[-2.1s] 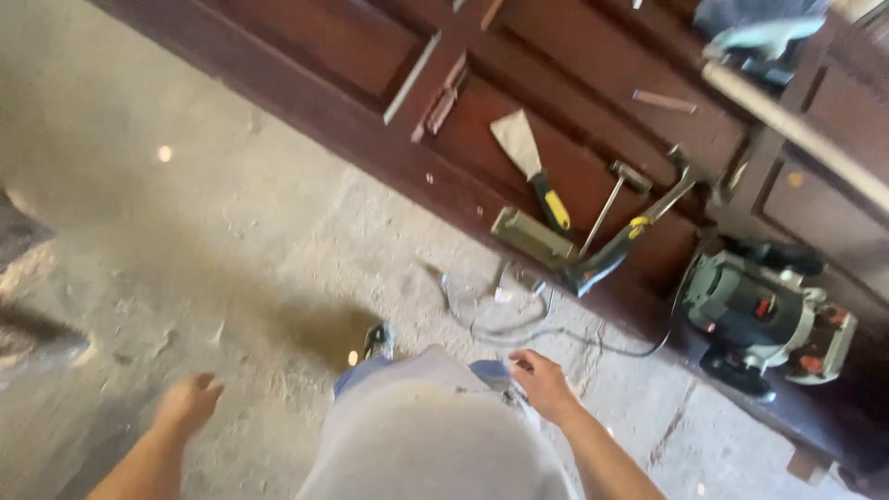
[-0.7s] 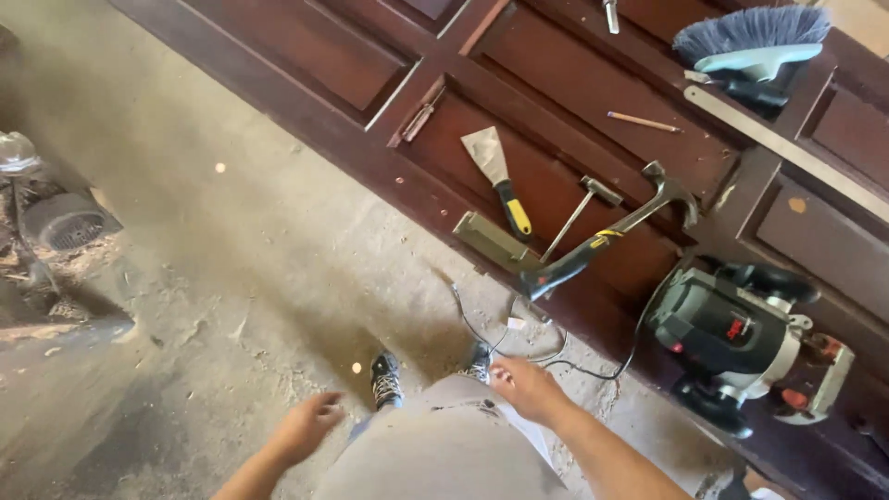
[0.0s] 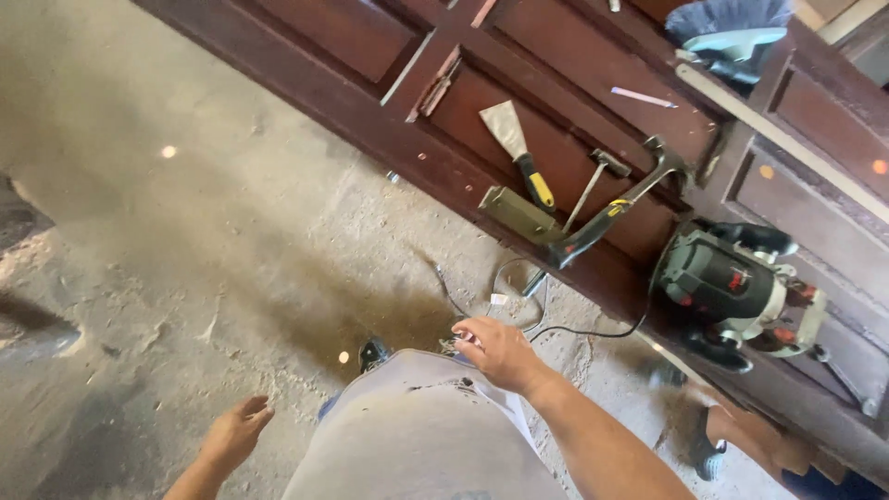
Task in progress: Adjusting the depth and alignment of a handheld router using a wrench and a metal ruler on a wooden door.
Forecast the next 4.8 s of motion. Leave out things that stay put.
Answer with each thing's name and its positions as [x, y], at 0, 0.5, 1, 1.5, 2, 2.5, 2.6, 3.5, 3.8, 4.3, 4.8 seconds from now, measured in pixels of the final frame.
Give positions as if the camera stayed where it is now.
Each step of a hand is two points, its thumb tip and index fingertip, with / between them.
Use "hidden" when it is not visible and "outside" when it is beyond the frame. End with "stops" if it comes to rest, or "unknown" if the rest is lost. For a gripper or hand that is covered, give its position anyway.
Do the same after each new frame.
left hand: [270, 408]/[268, 402] [413, 345]/[399, 336] [597, 279]/[608, 251] [616, 275]/[626, 253] [578, 278]/[598, 264] [562, 273]/[581, 262] [563, 264]/[586, 253] [827, 494]/[887, 439] [800, 471]/[858, 436] [786, 384]/[830, 356] [831, 402]/[835, 378]
right hand: [458, 341]/[454, 334] [541, 357]/[533, 355] [608, 356]/[599, 351] [622, 386]/[618, 381] [545, 414]/[545, 411] [537, 440]/[536, 432] [550, 450]/[549, 445] outside outside [765, 449]/[772, 452] [868, 393]/[872, 379]

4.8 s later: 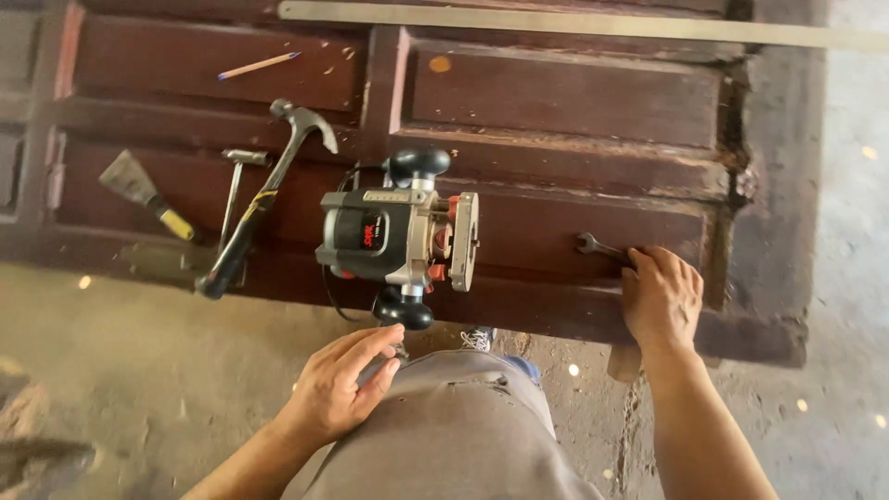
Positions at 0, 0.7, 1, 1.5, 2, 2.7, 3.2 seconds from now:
open-end steel wrench: [620, 254] [633, 255] [602, 254] [350, 388] [247, 320] [130, 243] [196, 228]
left hand: [393, 363]/[396, 331] [401, 361]/[406, 334] [372, 375]/[376, 347] [280, 424]/[293, 379] [163, 403]/[186, 380] [119, 279]/[120, 262] [173, 256]/[174, 245]
right hand: [627, 272]/[634, 250] [630, 275]/[632, 249] [576, 263]/[577, 249] [348, 411]/[342, 390] [220, 427]/[184, 387] [370, 413]/[375, 390] [494, 196]/[492, 188]

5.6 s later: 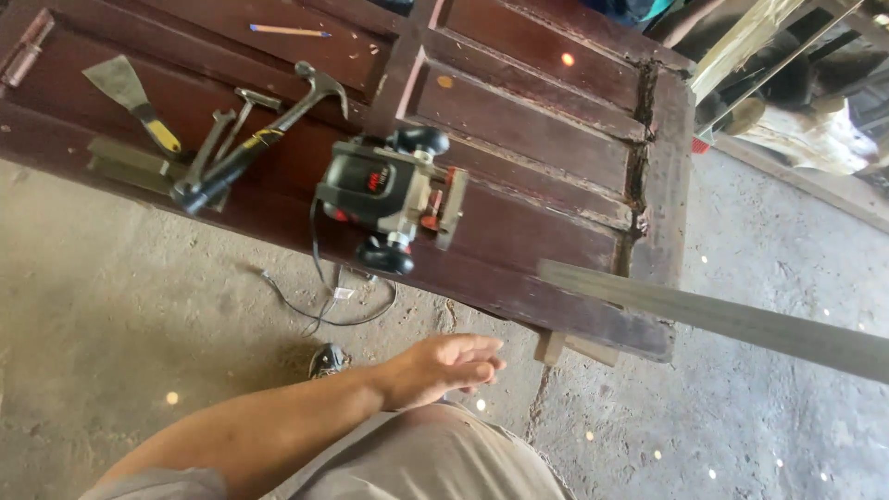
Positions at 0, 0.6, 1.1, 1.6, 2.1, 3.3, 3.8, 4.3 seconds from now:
long metal ruler: [833, 347] [736, 345] [672, 302] [653, 274] [642, 265] [630, 264] [629, 262] [638, 273]
left hand: [493, 370]/[497, 342] [516, 282]/[528, 308] [497, 235]/[499, 250] [493, 218]/[493, 236] [491, 217]/[493, 232] [481, 230]/[497, 243] stops

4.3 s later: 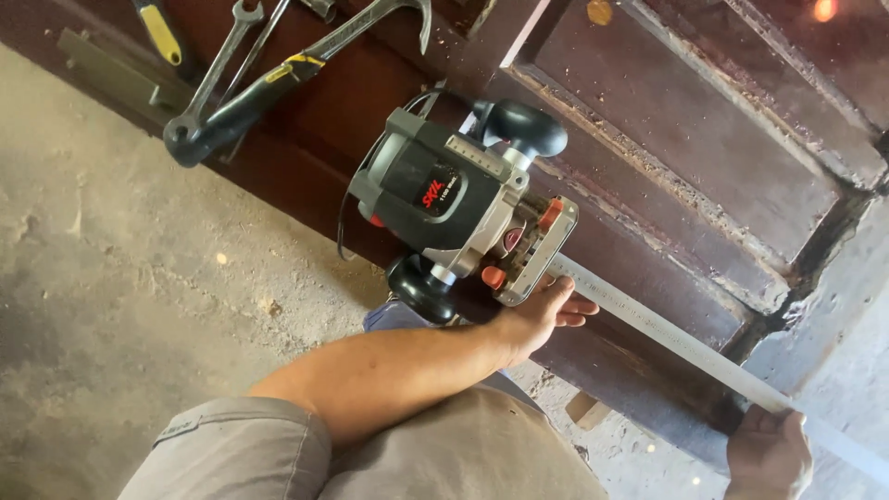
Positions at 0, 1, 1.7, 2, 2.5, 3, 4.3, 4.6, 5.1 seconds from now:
long metal ruler: [761, 393] [785, 379] [769, 320] [734, 292] stops
left hand: [567, 277]/[587, 298] [608, 313]/[609, 301] [577, 426]/[580, 407] [524, 405]/[538, 382] [503, 313]/[525, 270] [512, 311]/[520, 271] [512, 306]/[521, 265] stops
right hand: [782, 411]/[787, 407] [833, 415]/[832, 420] [789, 350]/[782, 345] [756, 352]/[747, 346] [557, 274]/[546, 267] [547, 274]/[541, 258] [546, 267]/[535, 273] [556, 267]/[538, 272] [556, 266]/[538, 270]

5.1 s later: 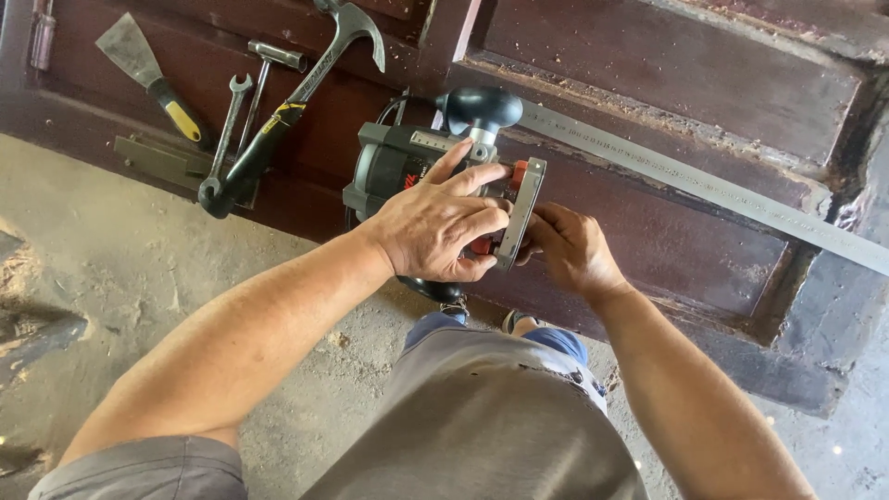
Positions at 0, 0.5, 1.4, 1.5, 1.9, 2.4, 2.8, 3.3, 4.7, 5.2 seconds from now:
left hand: [489, 262]/[491, 223] [489, 262]/[489, 226] [487, 261]/[482, 228] [487, 261]/[481, 228] [485, 262]/[484, 227] [479, 244]/[484, 215] [489, 248]/[492, 223] [494, 255]/[478, 227] [482, 256]/[475, 228] [496, 256]/[479, 227]
right hand: [525, 218]/[513, 227] [521, 220]/[514, 227] [518, 221]/[516, 228] [519, 221]/[515, 228] [519, 226]/[514, 225] [590, 293]/[580, 284] [549, 259]/[543, 249] [518, 223]/[516, 221] [526, 229]/[533, 228] [519, 223]/[516, 222]

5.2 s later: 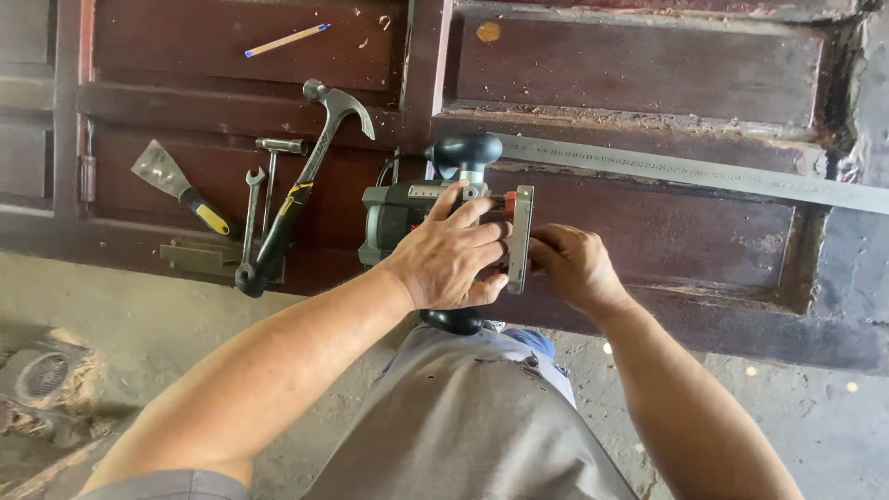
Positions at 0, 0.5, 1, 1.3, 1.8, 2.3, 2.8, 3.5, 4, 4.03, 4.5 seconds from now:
open-end steel wrench: [250, 224] [250, 224] [250, 224] [250, 224] [250, 224] [246, 218] [341, 316] [522, 440] [506, 432] [506, 429] [558, 395]
left hand: [504, 281]/[484, 257] [504, 282]/[485, 257] [485, 291]/[493, 248] [447, 307]/[471, 258] [281, 231]/[298, 198] [249, 238]/[246, 204] [293, 351]/[329, 317] [438, 264]/[461, 262] [449, 275]/[475, 258] [449, 275]/[475, 257] [448, 260]/[473, 252]
right hand: [520, 245]/[518, 244] [523, 248]/[523, 244] [552, 271]/[548, 259] [547, 325]/[552, 309] [486, 353]/[488, 339] [362, 325]/[359, 318] [333, 364]/[321, 337] [503, 432]/[495, 416] [490, 422]/[481, 407] [490, 419]/[481, 404] [537, 384]/[524, 373]

